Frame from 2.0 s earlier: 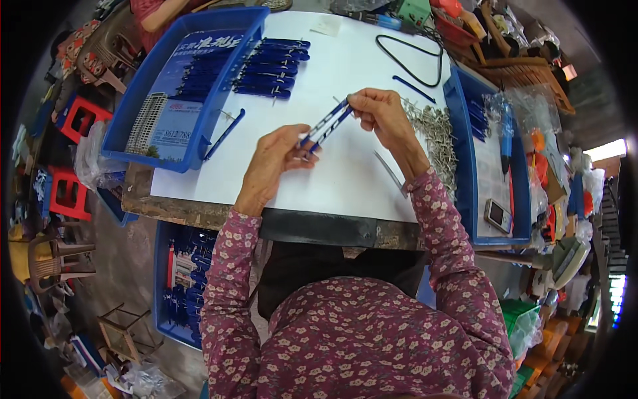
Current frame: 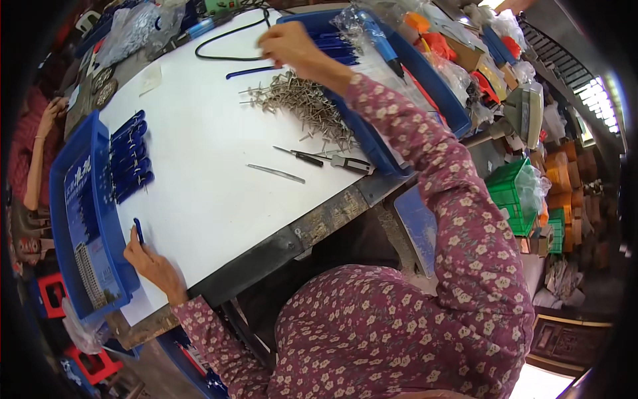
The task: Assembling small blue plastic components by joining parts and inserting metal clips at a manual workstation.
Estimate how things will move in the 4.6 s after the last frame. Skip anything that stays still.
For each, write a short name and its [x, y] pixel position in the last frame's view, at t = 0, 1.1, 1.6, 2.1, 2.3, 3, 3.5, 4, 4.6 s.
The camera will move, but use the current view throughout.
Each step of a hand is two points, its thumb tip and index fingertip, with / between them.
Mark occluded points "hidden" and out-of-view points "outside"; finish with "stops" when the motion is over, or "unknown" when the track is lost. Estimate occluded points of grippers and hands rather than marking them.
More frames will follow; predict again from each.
blue compass leg with metal screw: [139, 233] [220, 223] [235, 235] [236, 238] [243, 237] [251, 246] [260, 242] [255, 241] [254, 246]
blue slotted compass leg: hidden hidden hidden [338, 66] [374, 73] [282, 217] [281, 211] [277, 213] [273, 218]
blue plastic compass leg: hidden hidden hidden [338, 73] [356, 78] stops
left hand: [142, 244]/[133, 227] [215, 215]/[218, 206] [233, 224]/[236, 214] [235, 227]/[241, 214] [238, 226]/[246, 211] [242, 224]/[249, 211] [251, 218]/[262, 201] [246, 217]/[255, 201] [243, 222]/[253, 206]
right hand: [255, 49]/[253, 52] [332, 68]/[326, 59] [333, 70]/[329, 63] [347, 68]/[348, 63] [359, 56]/[363, 52] [270, 210]/[258, 200] [273, 195]/[255, 197] [269, 198]/[252, 200] [265, 209]/[252, 203]

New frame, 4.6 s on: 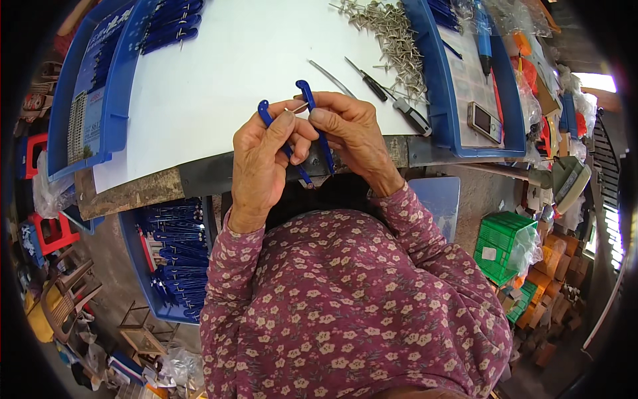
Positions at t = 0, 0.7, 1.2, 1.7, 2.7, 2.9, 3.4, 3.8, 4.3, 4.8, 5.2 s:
blue compass leg with metal screw: [285, 146] [289, 154] [294, 151] [284, 148] [284, 129] [279, 127] [282, 127] [283, 126] [282, 125] [285, 118] [281, 99]
blue slotted compass leg: [318, 127] [324, 129] [325, 126] [321, 126] [327, 115] [323, 115] [322, 115] [323, 117] [318, 119] [329, 127] [340, 114]
left hand: [285, 113]/[303, 103] [289, 120]/[309, 111] [294, 119]/[311, 111] [306, 122]/[306, 119] [313, 102]/[315, 98] [306, 101]/[309, 99] [306, 98]/[310, 98] [305, 97]/[311, 94] [305, 98]/[311, 96] [313, 92]/[319, 96] [319, 86]/[320, 93]
right hand: [316, 112]/[301, 101] [322, 119]/[313, 106] [324, 112]/[317, 106] [317, 118]/[312, 109] [327, 100]/[315, 90] [321, 99]/[310, 91] [318, 100]/[310, 80] [321, 100]/[312, 78] [321, 101]/[320, 66] [339, 97]/[324, 77] [344, 87]/[326, 69]

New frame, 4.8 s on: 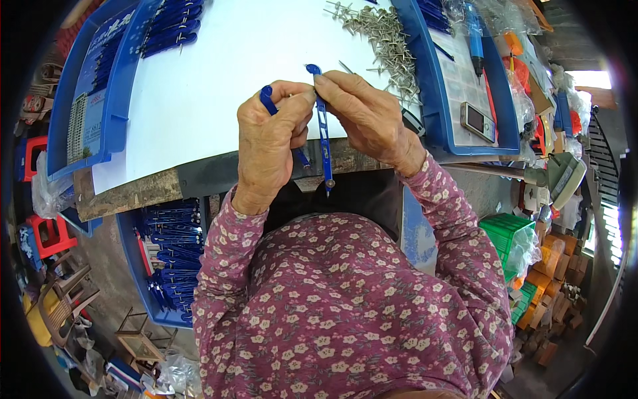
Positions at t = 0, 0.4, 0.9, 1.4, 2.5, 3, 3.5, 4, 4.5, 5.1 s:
blue compass leg with metal screw: [280, 120] [277, 101] [299, 78] [270, 56] [293, 51] [276, 55] [269, 74] [272, 67] [299, 56] [293, 40]
blue slotted compass leg: [323, 128] [334, 115] [308, 41] [289, 36] [323, 67] [323, 70] [320, 72] [340, 77] [305, 23] [319, 33]
left hand: [307, 94]/[313, 98] [313, 88]/[314, 95] [316, 74]/[309, 79] [299, 54]/[294, 60] [308, 46]/[303, 51] [310, 46]/[310, 49] [302, 44]/[305, 47] [314, 46]/[313, 55] [310, 53]/[309, 48] [307, 41]/[303, 23]
right hand: [333, 99]/[318, 79] [338, 89]/[320, 71] [322, 58]/[321, 78] [320, 57]/[306, 48] [316, 31]/[310, 39] [318, 37]/[307, 36] [330, 60]/[314, 23] [341, 52]/[322, 33] [320, 30]/[324, 57] [314, 18]/[317, 50]

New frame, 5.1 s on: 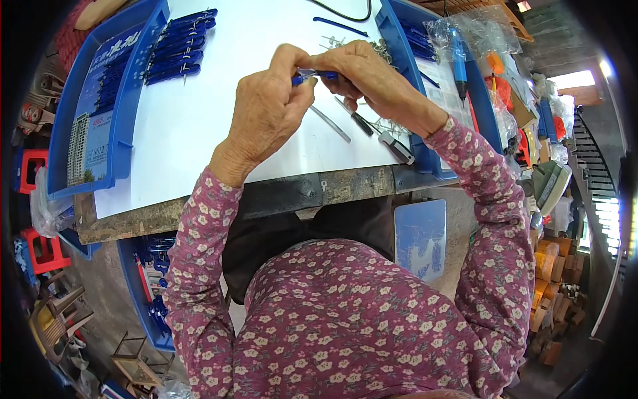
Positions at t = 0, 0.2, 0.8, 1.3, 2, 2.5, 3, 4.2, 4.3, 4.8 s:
blue compass leg with metal screw: [297, 81] [292, 81] [289, 81] [265, 102] [286, 63] [316, 96] [306, 88] [293, 89] [290, 89] [274, 82]
blue slotted compass leg: [321, 74] [325, 78] [321, 86] [313, 98] [344, 94] [320, 57] [348, 81] [329, 42] [322, 52] [317, 81]
left hand: [310, 82]/[306, 64] [312, 84]/[309, 62] [318, 82]/[315, 79] [299, 74]/[306, 75] [332, 61]/[325, 70] [330, 91]/[329, 84] [336, 85]/[329, 94] [319, 90]/[310, 96] [323, 92]/[313, 97] [312, 82]/[300, 88]
right hand: [317, 60]/[319, 90] [318, 63]/[337, 95] [334, 38]/[349, 100] [324, 90]/[321, 59] [348, 77]/[345, 50] [337, 60]/[333, 85] [335, 64]/[325, 77] [361, 53]/[321, 82] [355, 46]/[318, 68] [331, 82]/[305, 98]

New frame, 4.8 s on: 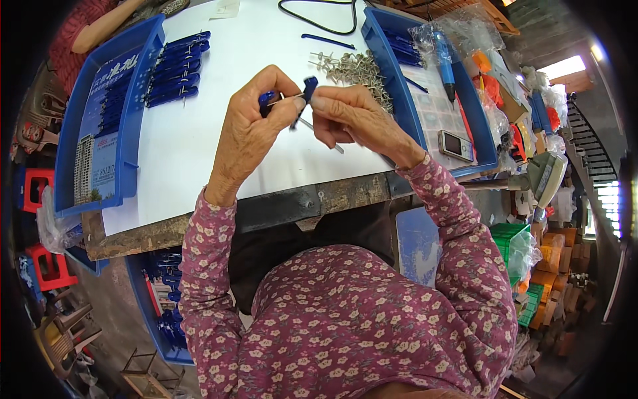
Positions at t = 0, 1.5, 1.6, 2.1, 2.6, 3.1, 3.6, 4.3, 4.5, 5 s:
blue compass leg with metal screw: [266, 103] [264, 108] [264, 102] [260, 128] [264, 147] [263, 158] [258, 147] [258, 145] [262, 141] [293, 131]
blue slotted compass leg: [304, 99] [309, 110] [308, 103] [303, 124] [307, 133] [298, 132] [297, 121] [292, 120] [296, 120] [327, 123]
left hand: [300, 101]/[290, 106] [306, 111]/[301, 107] [296, 109]/[292, 105] [282, 109]/[275, 107] [276, 113]/[274, 112] [253, 130]/[260, 115] [238, 128]/[246, 119] [245, 116]/[254, 113] [252, 112]/[263, 110] [294, 120]/[300, 97]
right hand: [317, 99]/[295, 115] [323, 100]/[301, 85] [319, 116]/[306, 101] [298, 129]/[293, 141] [297, 114]/[287, 127] [278, 116]/[274, 130] [278, 106]/[273, 119] [282, 115]/[274, 116] [291, 115]/[281, 117] [325, 106]/[312, 111]

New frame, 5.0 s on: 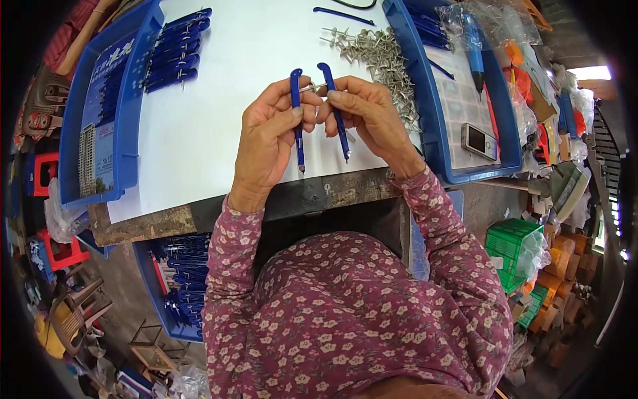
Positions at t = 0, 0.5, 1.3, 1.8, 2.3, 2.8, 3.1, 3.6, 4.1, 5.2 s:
blue compass leg with metal screw: [298, 120] [302, 119] [288, 141] [293, 150] [277, 136] [272, 135] [276, 141] [286, 143] [296, 148] [316, 147]
blue slotted compass leg: [337, 111] [333, 112] [317, 125] [315, 135] [315, 87] [305, 101] [293, 111] [298, 125] [315, 125] [339, 141]
left hand: [299, 108]/[308, 80] [307, 100]/[310, 76] [278, 108]/[295, 97] [271, 112]/[288, 101] [288, 112]/[297, 103] [281, 111]/[292, 102] [251, 111]/[271, 98] [261, 114]/[276, 99] [277, 110]/[293, 104] [322, 132]/[336, 120]
right hand: [335, 91]/[321, 97] [334, 92]/[319, 95] [309, 119]/[305, 102] [305, 132]/[305, 86] [329, 92]/[329, 25] [324, 91]/[318, 27] [303, 129]/[291, 95] [296, 140]/[285, 107] [314, 133]/[304, 112] [336, 137]/[324, 123]

